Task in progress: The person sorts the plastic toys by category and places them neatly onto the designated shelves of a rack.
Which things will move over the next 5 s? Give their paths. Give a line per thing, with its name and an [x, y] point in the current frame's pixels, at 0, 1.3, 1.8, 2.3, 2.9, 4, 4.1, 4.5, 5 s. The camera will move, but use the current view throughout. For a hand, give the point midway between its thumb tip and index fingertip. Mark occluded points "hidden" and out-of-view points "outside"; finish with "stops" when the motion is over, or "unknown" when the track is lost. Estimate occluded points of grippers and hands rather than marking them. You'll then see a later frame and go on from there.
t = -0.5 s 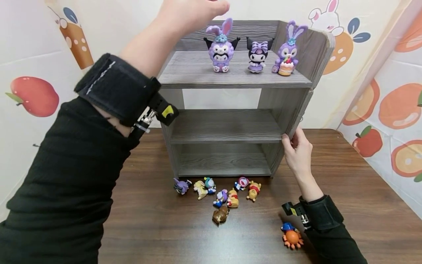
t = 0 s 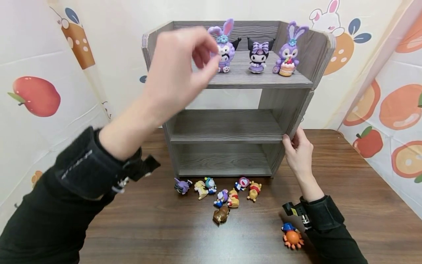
small purple Kuromi figure with black bow: [182, 187] [182, 187] [184, 188] [184, 188] [182, 188] [183, 157] [184, 152] [186, 125] [184, 80]

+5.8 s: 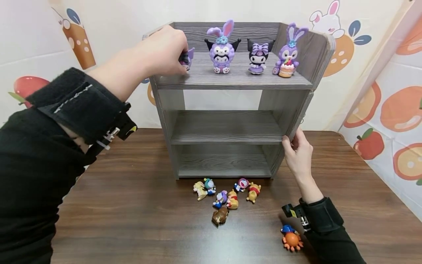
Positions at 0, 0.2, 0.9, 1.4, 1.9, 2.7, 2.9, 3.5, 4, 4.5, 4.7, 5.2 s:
left hand: [182, 65] [182, 64] [183, 64] [189, 55] [182, 47] [203, 153] [203, 165] [211, 183] [212, 187] [214, 184] [215, 184] [213, 193]

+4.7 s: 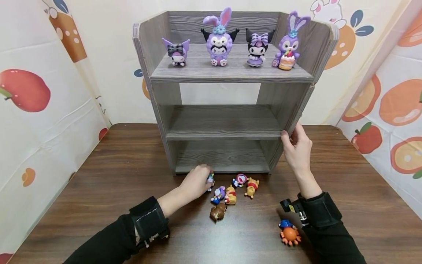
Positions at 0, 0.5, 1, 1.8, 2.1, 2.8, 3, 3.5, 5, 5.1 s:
Doraemon figure with teal horned hat: [210, 181] [211, 188] [211, 188] [209, 180] [205, 168] [187, 121] [187, 116] [187, 119] hidden hidden
left hand: [212, 180] [210, 190] [212, 192] [209, 182] [206, 167] [187, 120] [184, 116] [182, 116] [193, 114] [197, 118]

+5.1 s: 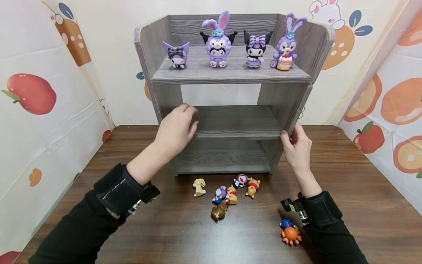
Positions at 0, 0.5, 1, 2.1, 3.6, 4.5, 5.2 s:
Doraemon figure with purple hat: [220, 194] [220, 194] [220, 194] [218, 190] [220, 193] [220, 167] [214, 121]
left hand: [197, 118] [219, 163] [222, 187] [221, 191] [223, 196] [223, 168] [216, 120]

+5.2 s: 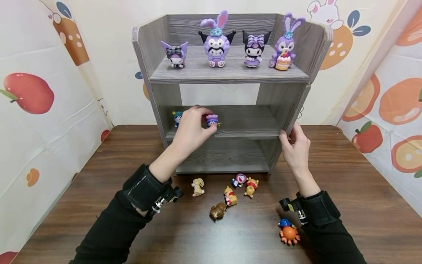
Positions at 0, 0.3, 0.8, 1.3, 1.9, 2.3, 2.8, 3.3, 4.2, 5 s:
left hand: [214, 120] [215, 115] [216, 118] [216, 117] [201, 115] [170, 115] [156, 120] [164, 123] [167, 127] [167, 126]
right hand: [286, 125] [286, 124] [286, 124] [286, 125] [286, 124] [286, 124] [286, 124] [286, 124] [301, 117] [247, 152]

